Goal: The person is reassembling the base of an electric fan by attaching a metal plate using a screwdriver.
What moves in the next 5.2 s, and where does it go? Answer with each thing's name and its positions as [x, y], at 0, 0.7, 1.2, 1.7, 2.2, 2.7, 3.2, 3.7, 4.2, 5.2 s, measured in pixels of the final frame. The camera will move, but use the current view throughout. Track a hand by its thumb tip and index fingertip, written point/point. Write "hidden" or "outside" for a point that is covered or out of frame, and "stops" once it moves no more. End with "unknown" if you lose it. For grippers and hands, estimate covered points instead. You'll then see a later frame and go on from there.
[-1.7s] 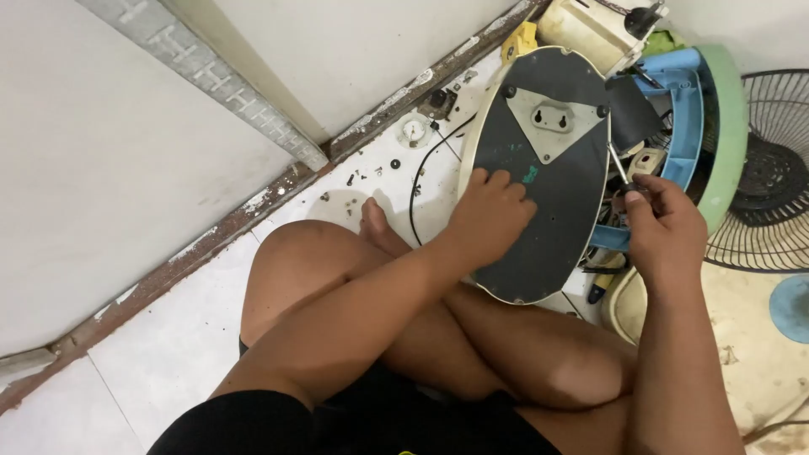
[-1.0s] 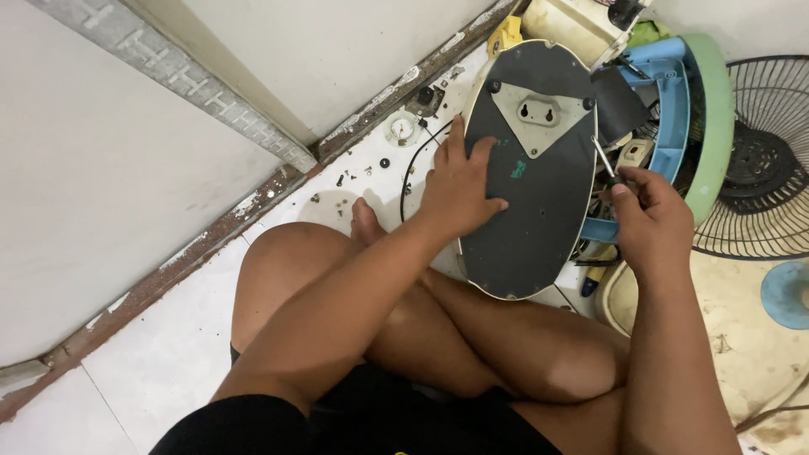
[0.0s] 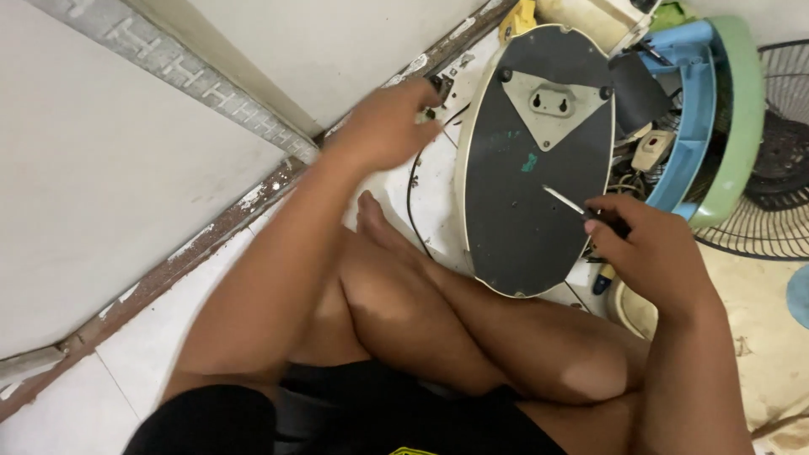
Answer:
black-handled screwdriver: [590, 215] [598, 206] [596, 204] [610, 191] [636, 206] [594, 209] [574, 213] [578, 210] [584, 205] [622, 200]
small screw: hidden hidden hidden [373, 175] [450, 167] [548, 157] [529, 123] [524, 109] [516, 106] [528, 138]
left hand: [430, 129]/[431, 102] [312, 194]/[312, 192] [314, 189]/[312, 189] [360, 181]/[365, 180] [590, 198]/[592, 196] [542, 158]/[536, 161] [522, 126]/[522, 129] [511, 121]/[515, 115] [502, 116]/[510, 111] [521, 139]/[525, 134]
right hand: [596, 231]/[594, 208] [603, 222]/[605, 198] [601, 220]/[603, 197] [621, 210]/[617, 183] [599, 199]/[596, 191] [570, 210]/[575, 205] [557, 213]/[563, 213] [564, 216]/[568, 208] [556, 217]/[569, 217] [591, 196]/[623, 182]

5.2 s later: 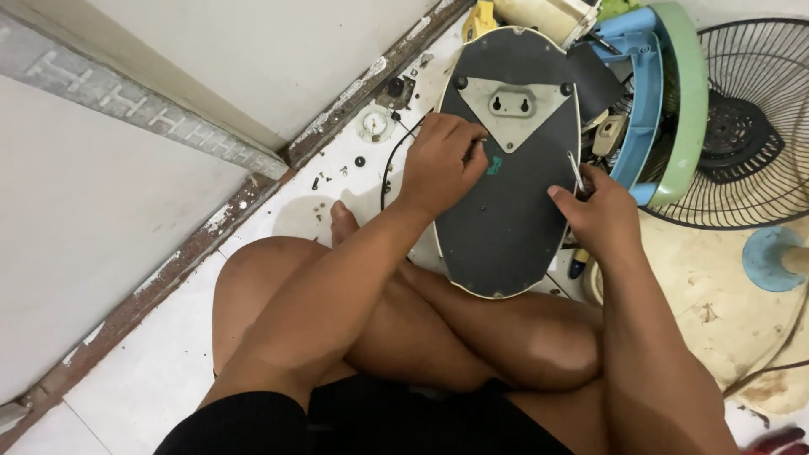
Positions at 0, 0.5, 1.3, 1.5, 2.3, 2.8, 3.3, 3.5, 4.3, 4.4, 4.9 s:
black-handled screwdriver: [583, 190] [585, 191] [585, 199] [592, 191] [619, 178] stops
small screw: [484, 139] [485, 140] hidden hidden [474, 42] [482, 42] [480, 42] [485, 41] [484, 38] [484, 38] hidden
small screw: hidden hidden [551, 179] [554, 179] [572, 161] stops
left hand: [478, 141]/[481, 136] [479, 142]/[484, 137] [545, 186]/[549, 175] [546, 187]/[551, 179] [463, 44]/[471, 33] [471, 53]/[480, 37] [470, 51]/[476, 41] [474, 49]/[481, 41] [475, 46]/[476, 42] [476, 47]/[475, 44] [522, 69]/[539, 36]
right hand: [553, 188]/[582, 173] [558, 185]/[587, 167] [561, 182]/[550, 173] [561, 183]/[560, 172] [588, 167]/[591, 161] stops

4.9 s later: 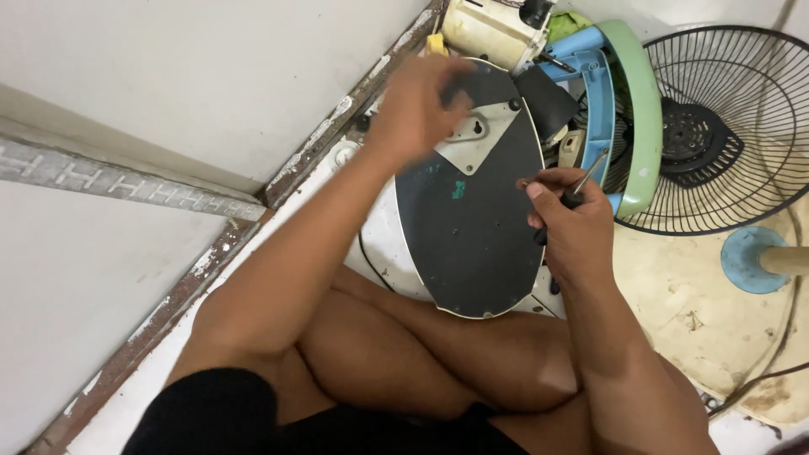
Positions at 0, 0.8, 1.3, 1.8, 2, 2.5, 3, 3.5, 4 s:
black-handled screwdriver: [571, 198] [584, 195] [587, 194] [584, 196] [584, 195] [586, 197] [584, 190] [547, 236] [535, 245]
left hand: [460, 102]/[470, 70] [516, 132]/[526, 123] [483, 64]/[485, 65] [490, 73]/[491, 68] [495, 64]/[493, 65] [490, 76]/[491, 68] [482, 77]/[484, 50] [423, 195]/[364, 142] [425, 201]/[396, 149]
right hand: [537, 190]/[543, 178] [554, 183]/[554, 169] [558, 179]/[557, 167] [553, 179]/[553, 167] [555, 179]/[553, 167] [555, 182]/[555, 170] [559, 192]/[562, 168] [552, 259]/[543, 229] [541, 262]/[530, 239]

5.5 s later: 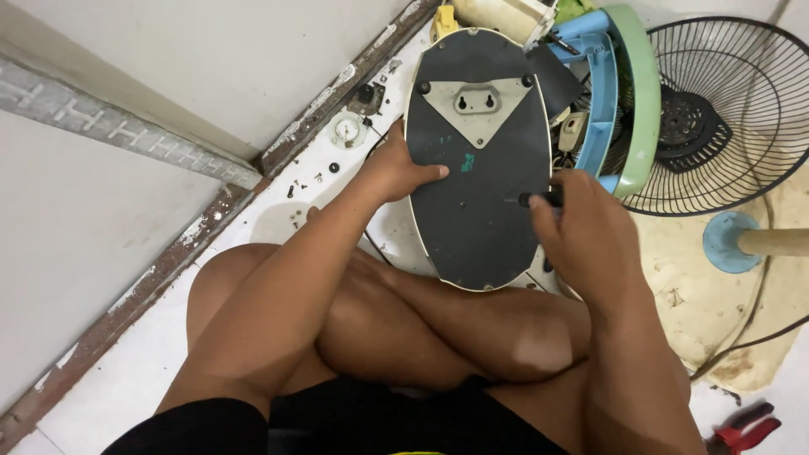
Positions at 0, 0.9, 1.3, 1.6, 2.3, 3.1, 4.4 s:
black-handled screwdriver: [533, 200] [529, 197] [530, 193] [535, 200] [529, 194] [545, 186] [494, 203]
right hand: [531, 203]/[553, 185] [540, 206]/[543, 174] [530, 191]/[555, 177] [535, 202]/[544, 184] [543, 209]/[546, 170] [580, 183]/[594, 165] [511, 214]/[507, 190]

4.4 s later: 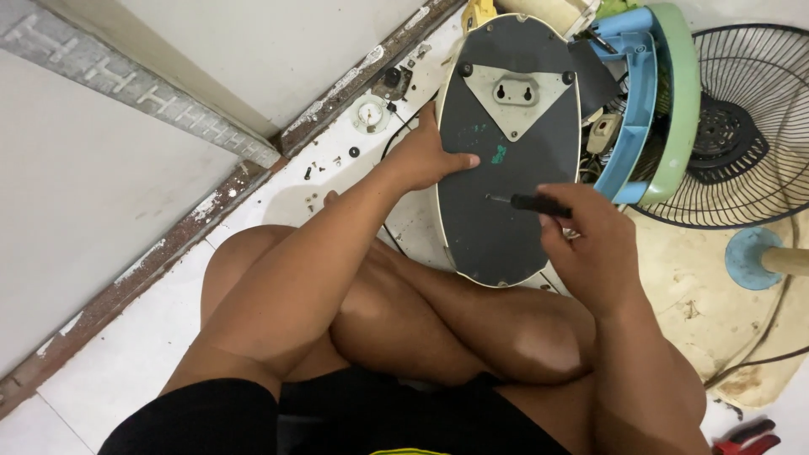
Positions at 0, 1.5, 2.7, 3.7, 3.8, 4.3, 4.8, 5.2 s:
right hand: [540, 215]/[540, 190] [523, 215]/[566, 220] [519, 214]/[529, 197] [527, 212]/[534, 194] [540, 208]/[536, 189] [507, 211]/[536, 194] [532, 208]/[532, 189] [504, 213]/[521, 193]

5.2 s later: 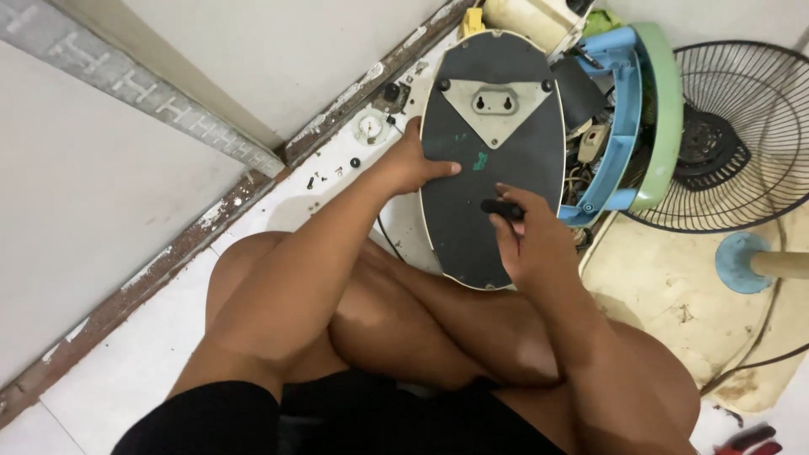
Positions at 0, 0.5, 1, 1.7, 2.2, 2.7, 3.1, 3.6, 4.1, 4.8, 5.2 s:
black-handled screwdriver: [497, 207] [583, 128] [540, 27] [533, 22] [508, 20] [502, 4] [507, 10] [505, 5] outside outside [504, 4]
right hand: [489, 215]/[505, 196] [618, 129]/[642, 122] [562, 22]/[590, 4] [551, 20]/outside [517, 18]/outside outside outside outside outside outside outside

